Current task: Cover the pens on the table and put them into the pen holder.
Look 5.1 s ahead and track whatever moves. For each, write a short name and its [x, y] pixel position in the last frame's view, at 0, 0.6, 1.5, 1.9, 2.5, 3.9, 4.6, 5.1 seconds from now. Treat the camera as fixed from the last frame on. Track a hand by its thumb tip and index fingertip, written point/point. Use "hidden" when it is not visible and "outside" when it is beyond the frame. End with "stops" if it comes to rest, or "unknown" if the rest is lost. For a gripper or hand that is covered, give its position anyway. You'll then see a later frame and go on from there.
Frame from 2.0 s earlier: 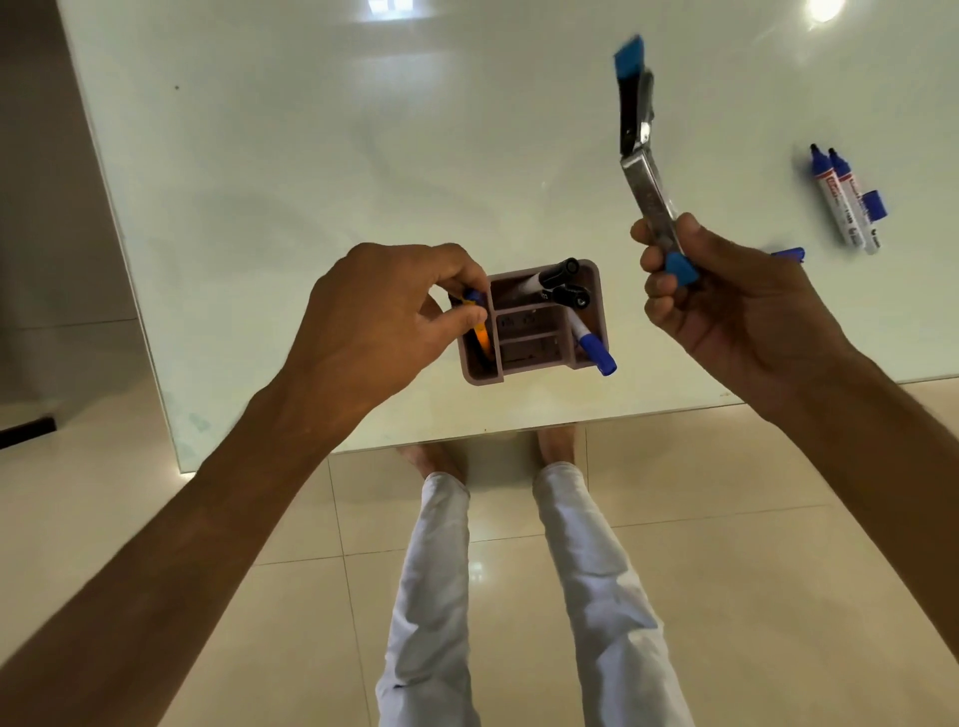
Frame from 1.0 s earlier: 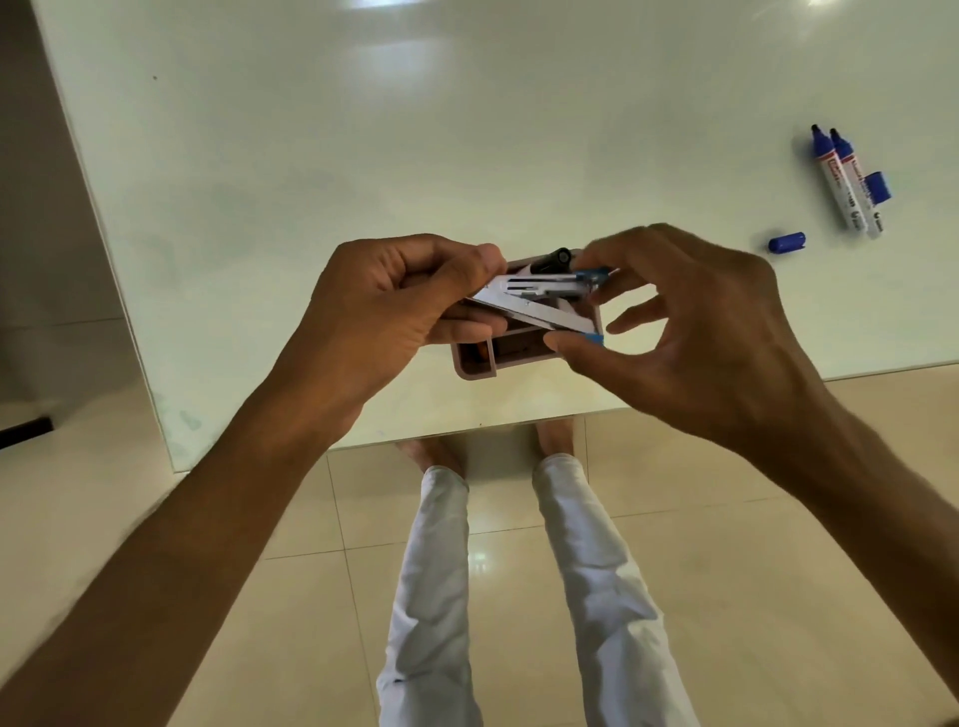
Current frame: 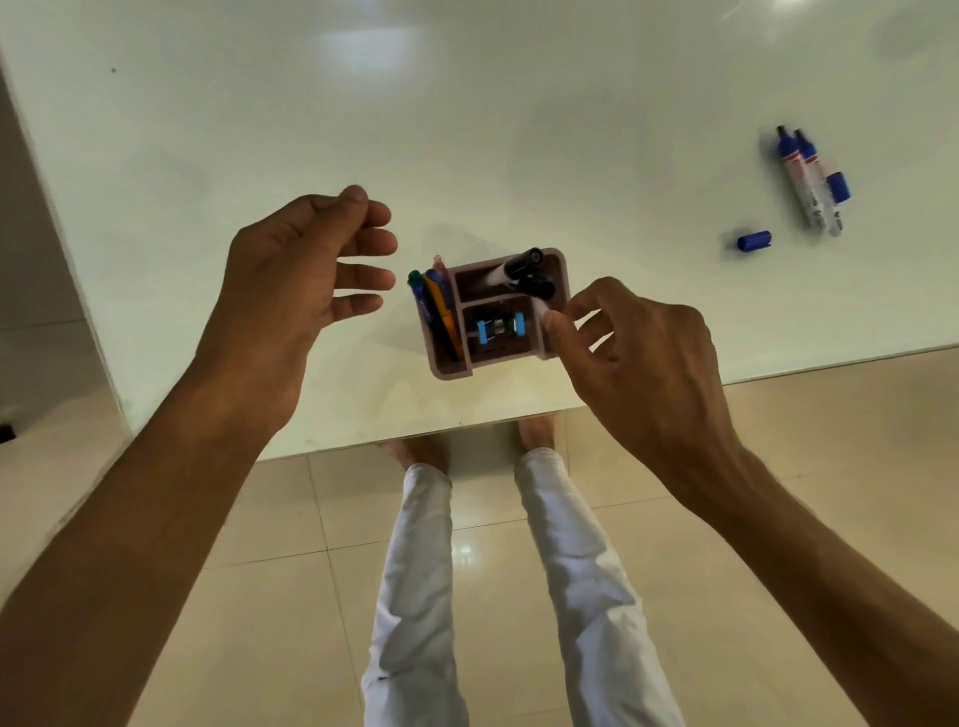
blue and white marker: [800, 180] [800, 180] [783, 188] [740, 216] [754, 213] [843, 176] [763, 228] [755, 219]
blue marker cap: [754, 240] [754, 240] [749, 244] [720, 263] [711, 256] [688, 210] [654, 205] [627, 202]
left hand: [353, 195]/[386, 216] [513, 150]/[545, 175] [617, 152]/[649, 173] [621, 181]/[650, 201] [621, 205]/[649, 224] [693, 191]/[670, 202] [645, 176]/[635, 199] [620, 163]/[608, 191]
right hand: [560, 305]/[582, 310] [736, 265]/[780, 193] [739, 257]/[743, 232] [708, 272]/[717, 250] [711, 266]/[723, 236] [722, 265]/[771, 228] [751, 310]/[745, 274] [750, 307]/[741, 269]

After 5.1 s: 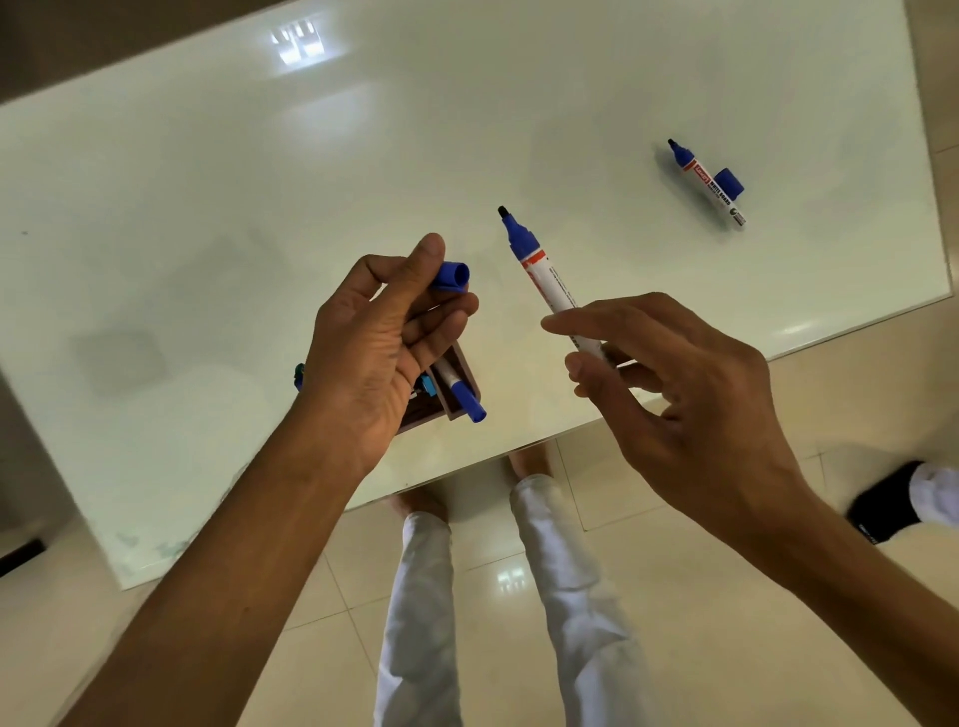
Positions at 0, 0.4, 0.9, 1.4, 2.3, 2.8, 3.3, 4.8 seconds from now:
blue and white marker: [547, 282] [515, 330] [510, 317] [502, 331] [607, 298] [528, 367] [438, 368] [419, 358]
blue marker cap: [450, 276] [434, 271] [448, 271] [452, 300] [635, 217] [585, 341] [446, 352] [417, 334]
blue and white marker: [707, 183] [707, 183] [707, 183] [707, 183] [707, 183] [707, 183] [707, 183] [686, 202]
capped blue marker: [462, 393] [462, 393] [462, 393] [462, 393] [465, 398] [421, 313] [422, 327] [418, 310]
left hand: [429, 244]/[428, 270] [416, 241]/[421, 267] [430, 238]/[416, 260] [428, 276]/[423, 296] [476, 439]/[472, 398] [428, 308]/[416, 278] [405, 309]/[405, 277] [391, 305]/[408, 289]
right hand: [583, 357]/[565, 323] [568, 388]/[540, 353] [562, 366]/[544, 313] [518, 340]/[525, 322] [612, 295]/[612, 313] [521, 361]/[530, 336] [444, 355]/[455, 333] [671, 235]/[679, 232]

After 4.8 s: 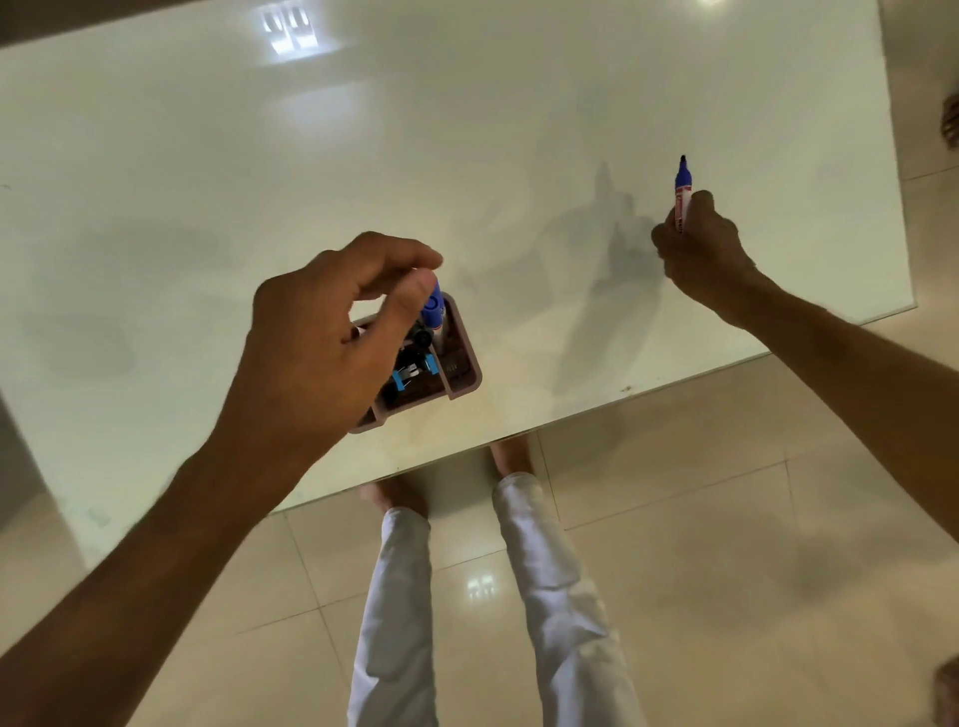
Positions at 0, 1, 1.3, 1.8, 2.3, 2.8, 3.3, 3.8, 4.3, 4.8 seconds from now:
blue and white marker: [683, 202] [598, 304] [552, 332] [534, 365] [534, 367] [530, 363] [516, 380] [478, 374] [513, 299] [449, 329]
blue marker cap: hidden [495, 320] [477, 316] [460, 332] [457, 336] [436, 334] [462, 350] [428, 344] [549, 265] [446, 315]
left hand: [413, 269]/[428, 256] [480, 342]/[473, 308] [462, 335]/[458, 305] [441, 352]/[454, 325] [450, 361]/[463, 329] [417, 319]/[423, 303] [425, 319]/[440, 336] [363, 308]/[419, 320] [188, 249]/[268, 266] [194, 319]/[265, 327]
right hand: [667, 234]/[675, 231] [549, 296]/[556, 314] [559, 332]/[529, 358] [556, 361]/[516, 353] [548, 363]/[515, 354] [545, 371]/[513, 353] [502, 381]/[498, 393] [455, 379]/[470, 405] [496, 306]/[503, 304] [460, 331]/[458, 309]

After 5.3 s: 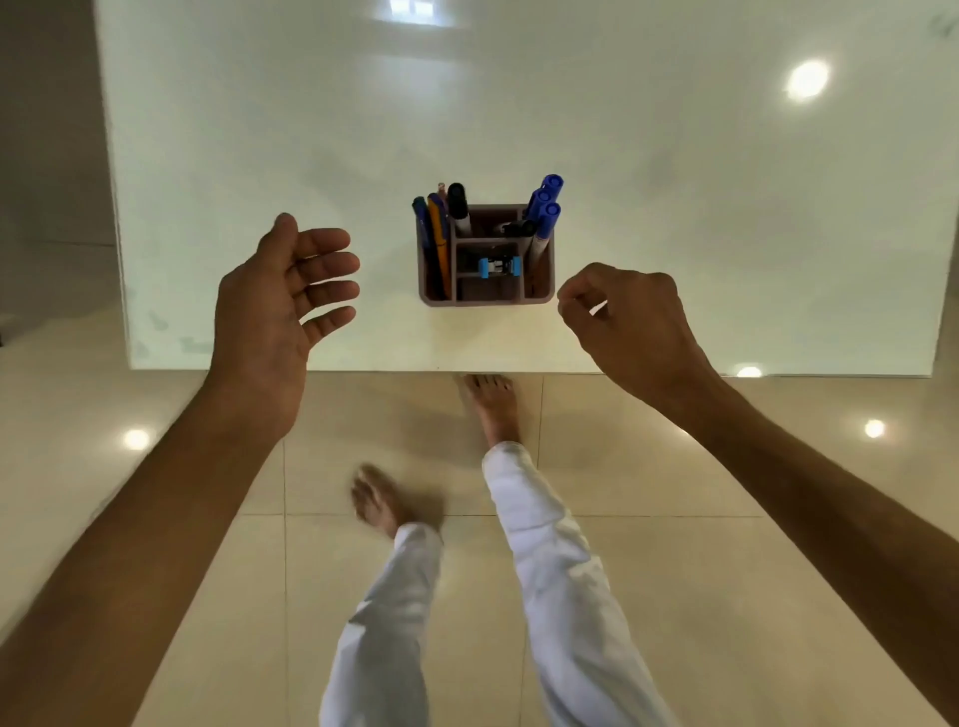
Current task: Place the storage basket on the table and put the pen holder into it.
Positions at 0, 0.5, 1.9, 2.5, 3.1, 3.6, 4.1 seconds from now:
mauve pen holder: [485, 256] [485, 256] [485, 256] [485, 256] [485, 256] [485, 255] [547, 177]
gray perforated storage basket: hidden [324, 462] [376, 313] [280, 553] [201, 408] [231, 260] [289, 199]
left hand: [291, 231]/[346, 250] [230, 486]/[274, 492] [294, 352]/[290, 335] [185, 636]/[152, 604] [40, 531]/outside [84, 352]/[54, 299] [142, 285]/[132, 243]
right hand: [572, 305]/[561, 306] [457, 502]/[447, 505] [463, 317]/[458, 311] [404, 556]/[405, 534] [491, 400]/[486, 397] [528, 270]/[529, 245] [600, 164]/[592, 158]

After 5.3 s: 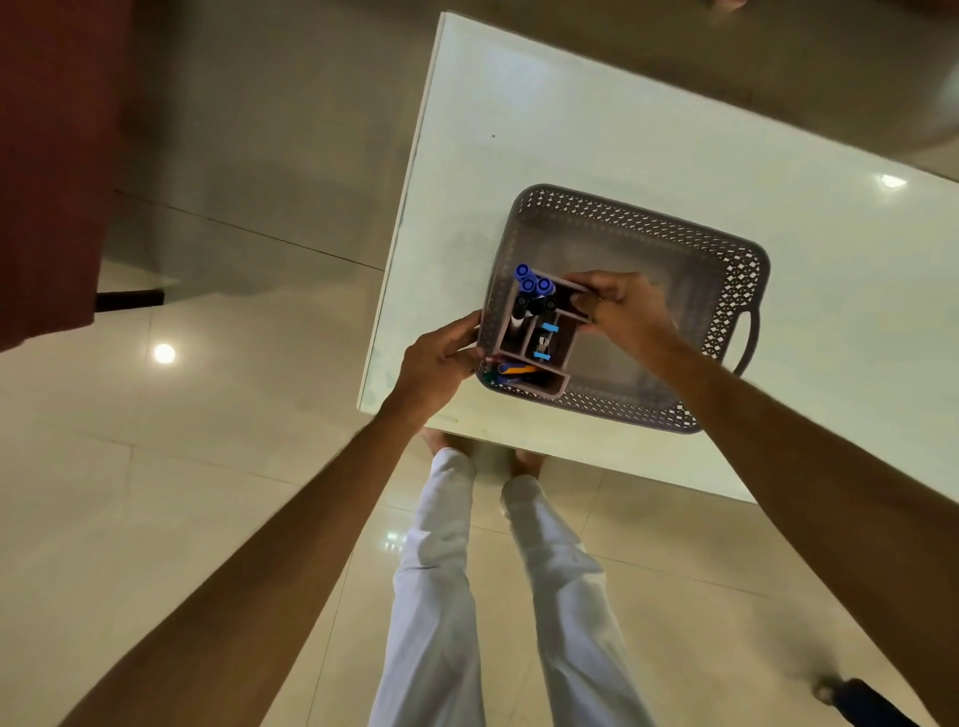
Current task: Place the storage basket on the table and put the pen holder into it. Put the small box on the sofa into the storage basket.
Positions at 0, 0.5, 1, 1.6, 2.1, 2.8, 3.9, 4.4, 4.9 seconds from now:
left hand: [481, 353]/[483, 313] [445, 319]/[451, 271] unknown
right hand: [581, 302]/[569, 280] [624, 267]/[617, 225] unknown

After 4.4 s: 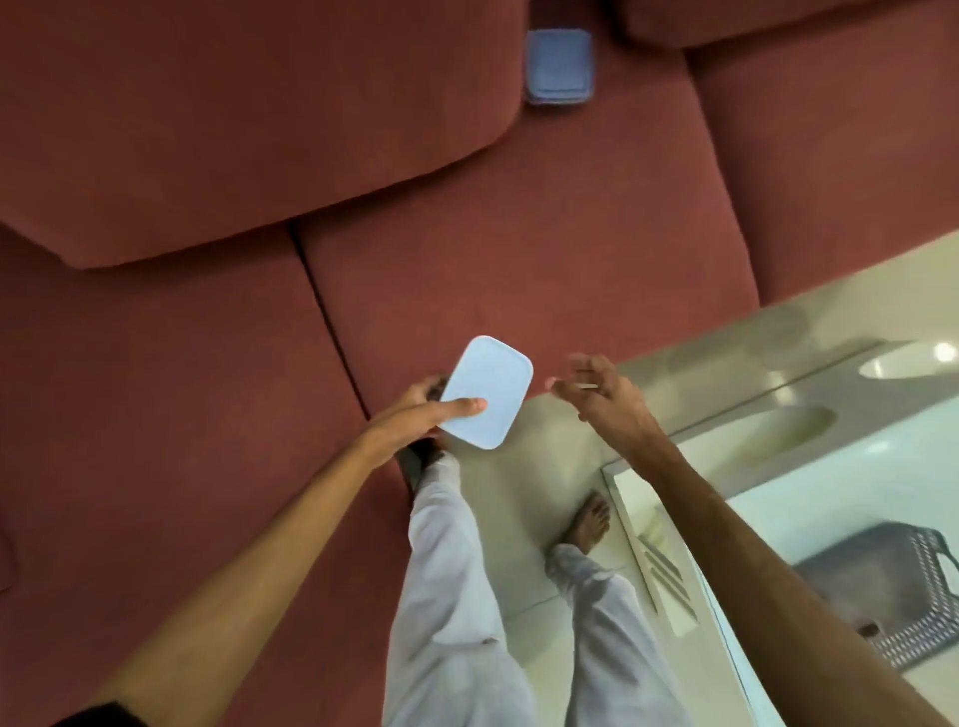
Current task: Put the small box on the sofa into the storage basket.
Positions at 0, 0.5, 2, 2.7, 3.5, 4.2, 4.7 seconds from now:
teal box with white lid: [485, 391] [811, 570] [832, 601] stops
blue square box: [559, 66] [559, 66] [559, 66] [559, 66] [741, 211] outside [879, 571]
left hand: [483, 405]/[470, 391] [876, 597]/[833, 569] [808, 444]/[789, 441] [626, 121]/[587, 92] [752, 267]/[746, 189] [936, 534]/[933, 479] [848, 467]/[832, 430]
right hand: [550, 380]/[564, 363] [924, 585]/[904, 566] outside/[939, 503] [823, 207]/[809, 204] [873, 282]/[854, 286] outside [885, 612]/[889, 599]

